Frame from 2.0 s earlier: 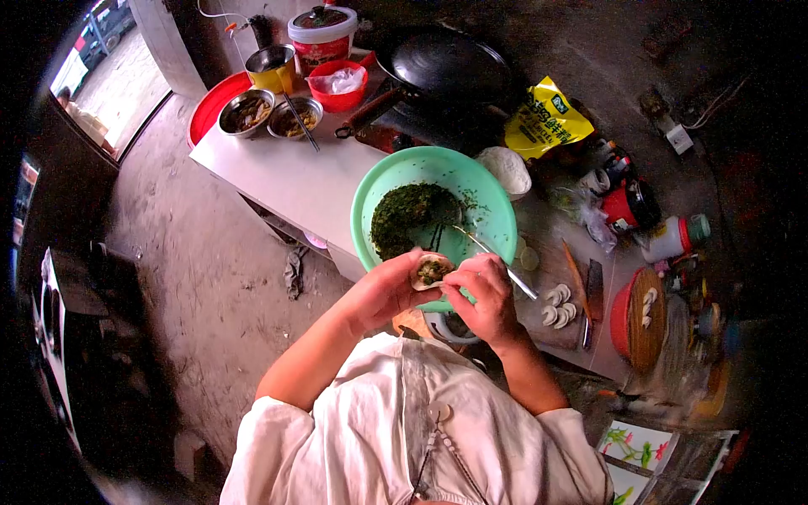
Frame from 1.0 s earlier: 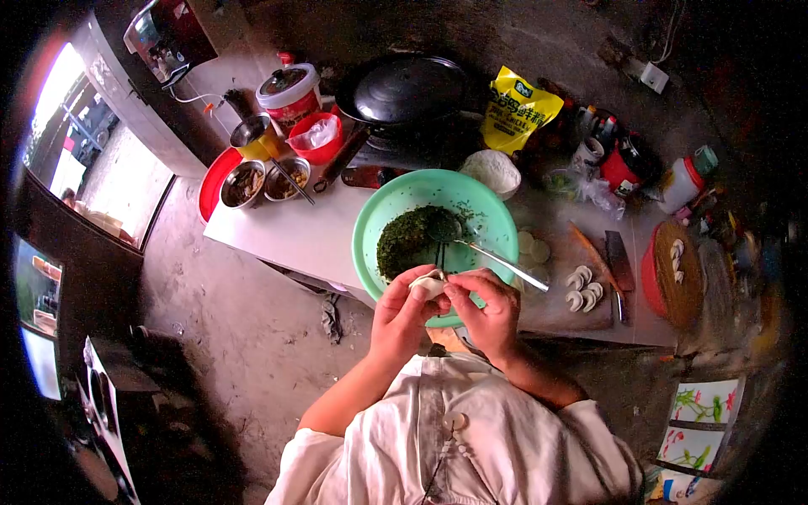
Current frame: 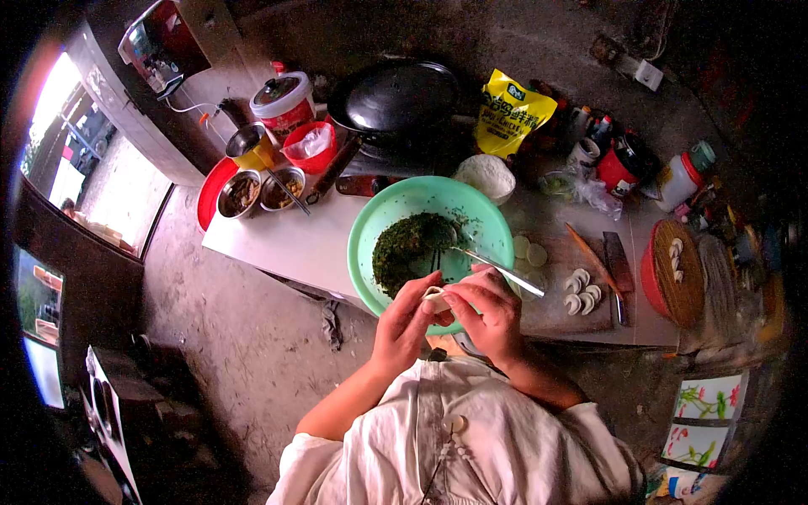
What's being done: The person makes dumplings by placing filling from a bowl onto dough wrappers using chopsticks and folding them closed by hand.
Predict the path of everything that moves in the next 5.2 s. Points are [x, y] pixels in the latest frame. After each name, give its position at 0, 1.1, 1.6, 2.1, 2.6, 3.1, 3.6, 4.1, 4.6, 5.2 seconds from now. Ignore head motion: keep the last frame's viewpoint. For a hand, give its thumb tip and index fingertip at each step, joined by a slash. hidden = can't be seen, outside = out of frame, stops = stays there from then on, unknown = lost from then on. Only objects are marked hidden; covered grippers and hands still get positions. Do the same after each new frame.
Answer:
white dumpling with green filling: [436, 299] [435, 311] [438, 312] [441, 312] [436, 318] [433, 321] [422, 299] [416, 288] stops
left hand: [429, 302]/[436, 275] [440, 331]/[436, 270] [446, 330]/[446, 272] [446, 325]/[449, 303] [439, 332]/[444, 321] [433, 325]/[438, 326] [425, 311]/[430, 300] [418, 293]/[419, 278] [418, 294]/[413, 277] [413, 291]/[409, 278]
right hand: [449, 299]/[453, 288] [444, 317]/[446, 304] [441, 320]/[444, 310] [441, 314]/[443, 308] [435, 312]/[438, 305] [437, 311]/[453, 306] [438, 298]/[450, 297] [436, 290]/[449, 297] [443, 288]/[454, 300] [443, 305]/[455, 318]

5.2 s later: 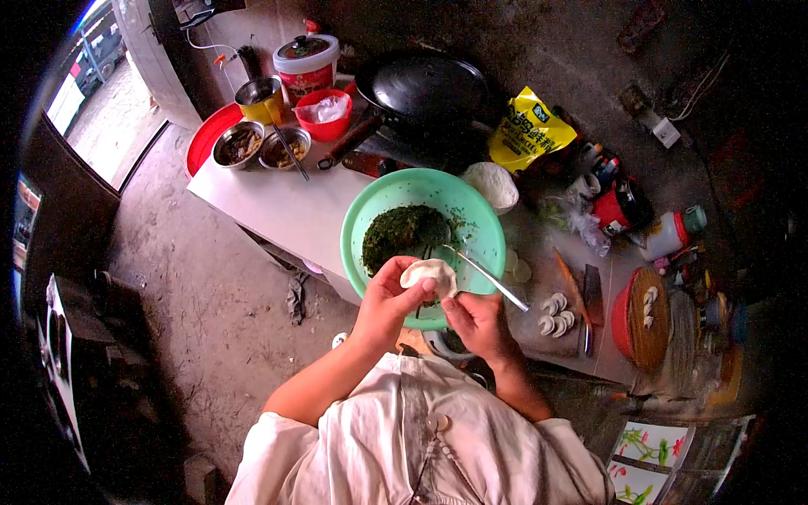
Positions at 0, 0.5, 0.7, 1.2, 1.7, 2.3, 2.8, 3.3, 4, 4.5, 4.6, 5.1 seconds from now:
white dumpling with green filling: [431, 276] [439, 291] [445, 294] [453, 303] [451, 309] [463, 316] [509, 323] [571, 298] [549, 286] stops
round dough wrapper / dumpling: [521, 271] [521, 271] [521, 271] [521, 271] [521, 271] [521, 271] [521, 271] [521, 271] [519, 273] [537, 302] [508, 326] [369, 319]
pair of black chopsticks: [425, 254] [425, 254] [425, 254] [425, 254] [425, 254] [425, 254] [425, 254] [425, 254] [425, 254] [425, 254] [425, 254] [422, 279]
left hand: [428, 281]/[424, 266] [443, 293]/[445, 275] [447, 297]/[444, 271] [452, 307]/[454, 297] [450, 307]/[452, 295] [464, 318]/[465, 310] [510, 279]/[528, 296] [563, 304]/[570, 320] [512, 322]/[514, 325] [503, 289]/[525, 306] [499, 293]/[523, 312] [369, 304]/[381, 302]
right hand: [453, 300]/[459, 315] [457, 293]/[468, 301] [462, 305]/[474, 310] [466, 305]/[477, 311] [465, 300]/[475, 308] [472, 305]/[480, 299] [521, 323]/[522, 310] [573, 302]/[574, 289] [522, 271]/[523, 258] [541, 308]/[548, 301] [517, 319]/[525, 312] [431, 275]/[421, 269]

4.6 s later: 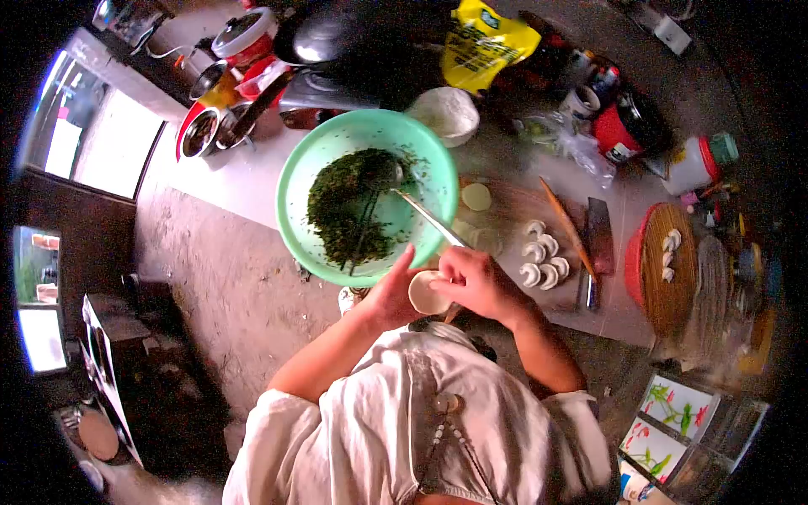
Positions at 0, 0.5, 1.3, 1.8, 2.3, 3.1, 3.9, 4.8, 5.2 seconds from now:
round dough wrapper / dumpling: [429, 292] [290, 284] [301, 259] [301, 260] [302, 261] [291, 252] [341, 230] [302, 238] [306, 243]
pair of black chopsticks: [361, 231] [373, 230] [391, 221] [399, 217] [402, 221] [408, 226] [342, 295] [402, 239] [397, 240]
left hand: [417, 249]/[456, 272] [285, 269]/[301, 265] [295, 249]/[310, 247] [292, 249]/[308, 247] [293, 252]/[307, 248] [285, 253]/[296, 242] [341, 241]/[351, 227] [277, 210]/[315, 222] [282, 216]/[322, 230]
right hand: [441, 283]/[450, 275] [382, 225]/[370, 220] [379, 211]/[379, 221] [397, 202]/[400, 207] [396, 209]/[394, 220] [417, 205]/[412, 218] [342, 290]/[338, 286] [444, 215]/[430, 227] [434, 215]/[419, 229]

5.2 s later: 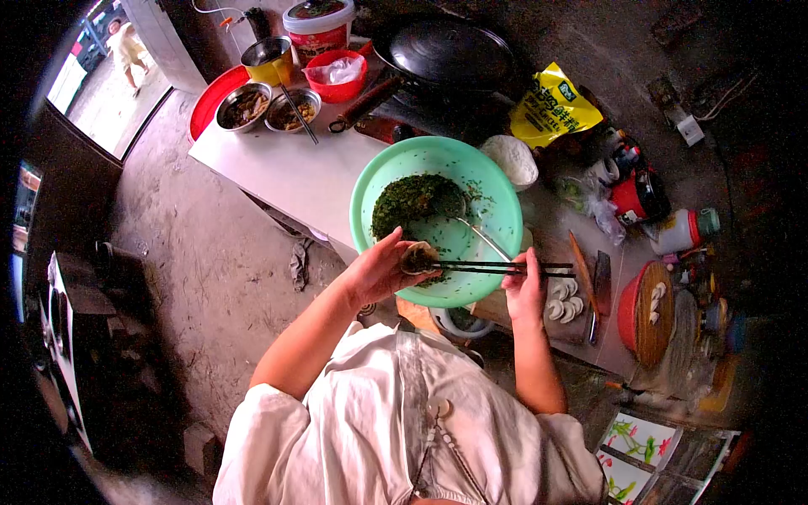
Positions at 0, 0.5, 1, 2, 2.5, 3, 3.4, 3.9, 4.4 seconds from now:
round dough wrapper / dumpling: [419, 259] [424, 263] [426, 262] [395, 263] [434, 283] [447, 278] [449, 266] [452, 271] [458, 279]
pair of black chopsticks: [497, 268] [493, 270] [492, 273] [453, 285] [453, 245] stops
left hand: [399, 227]/[432, 248] [406, 229]/[440, 248] [402, 228]/[438, 247] [361, 235]/[400, 244] [413, 262]/[444, 265] [444, 277]/[450, 260] [441, 263]/[449, 246] [450, 270]/[458, 252] [459, 283]/[463, 257]
right hand: [534, 252]/[520, 260] [527, 257]/[516, 264] [530, 258]/[518, 265] [455, 313]/[452, 286] [448, 298]/[452, 292] [472, 267]/[474, 260] [470, 277]/[473, 262] [473, 279]/[477, 268] [477, 282]/[482, 275]

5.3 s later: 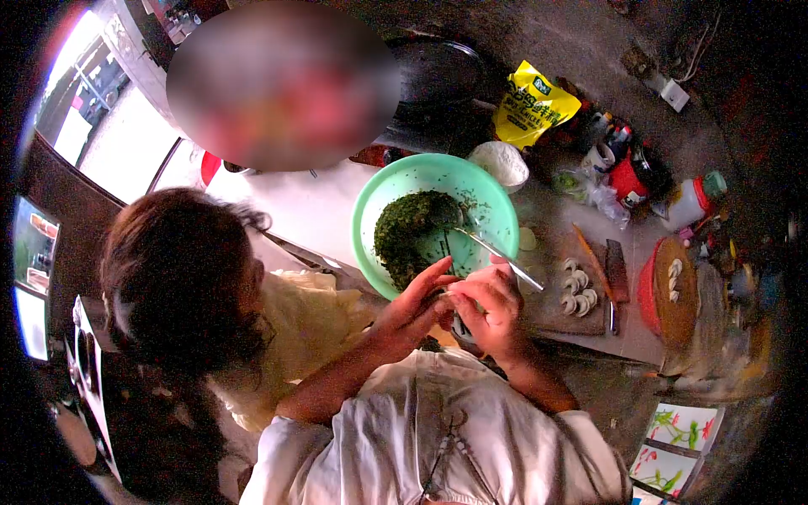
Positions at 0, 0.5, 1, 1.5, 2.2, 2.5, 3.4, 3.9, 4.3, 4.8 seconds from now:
round dough wrapper / dumpling: [442, 294] [443, 301] [453, 300] [452, 302] [461, 308] [460, 312] [453, 286] [448, 265] stops
left hand: [446, 303]/[444, 258] [449, 320]/[454, 266] [460, 322]/[465, 273] [460, 317]/[470, 287] [463, 322]/[466, 308] [463, 320]/[467, 312] [454, 290]/[455, 273] [451, 274]/[449, 256] stops
right hand: [451, 298]/[456, 289] [455, 305]/[458, 296] [458, 303]/[463, 297] [455, 302]/[462, 296] [484, 281]/[483, 286] [470, 300]/[483, 299] [475, 281]/[480, 285] [470, 277]/[476, 287] [475, 279]/[482, 295] [474, 272]/[482, 285]

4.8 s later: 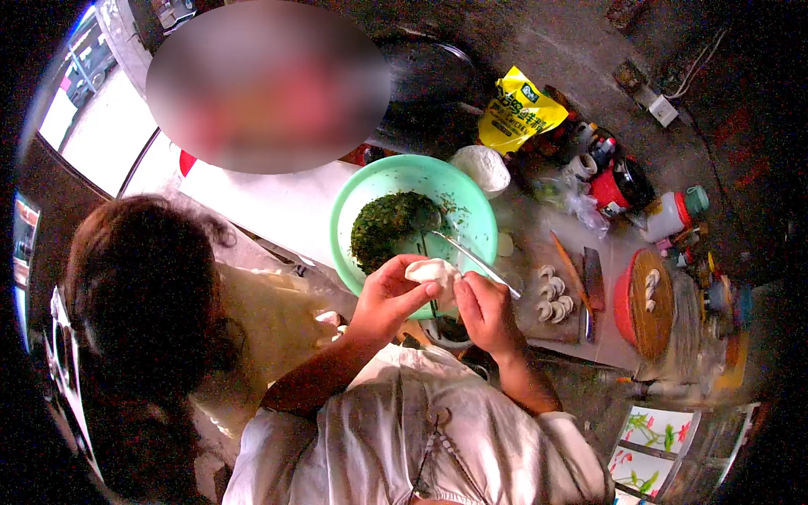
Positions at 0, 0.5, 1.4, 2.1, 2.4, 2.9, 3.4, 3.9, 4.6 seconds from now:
round dough wrapper / dumpling: [433, 276] [441, 296] [436, 315] [426, 334] [441, 315] [492, 315] [534, 259] stops
round dough wrapper: [504, 244] [504, 244] [504, 244] [504, 244] [504, 244] [504, 244] [504, 244] [503, 244] [477, 286]
left hand: [436, 286]/[434, 263] [441, 303]/[441, 275] [433, 311]/[442, 300] [426, 330]/[426, 323] [419, 297]/[433, 302] [476, 275]/[503, 293] [475, 275]/[500, 291] [461, 295]/[485, 300] [454, 270]/[478, 273]
right hand: [455, 284]/[463, 296] [461, 297]/[474, 306] [450, 309]/[464, 312] [433, 323]/[446, 318] [447, 321]/[450, 301] [503, 318]/[502, 294] [537, 260]/[538, 255] [513, 234]/[513, 229] [495, 279]/[499, 264]

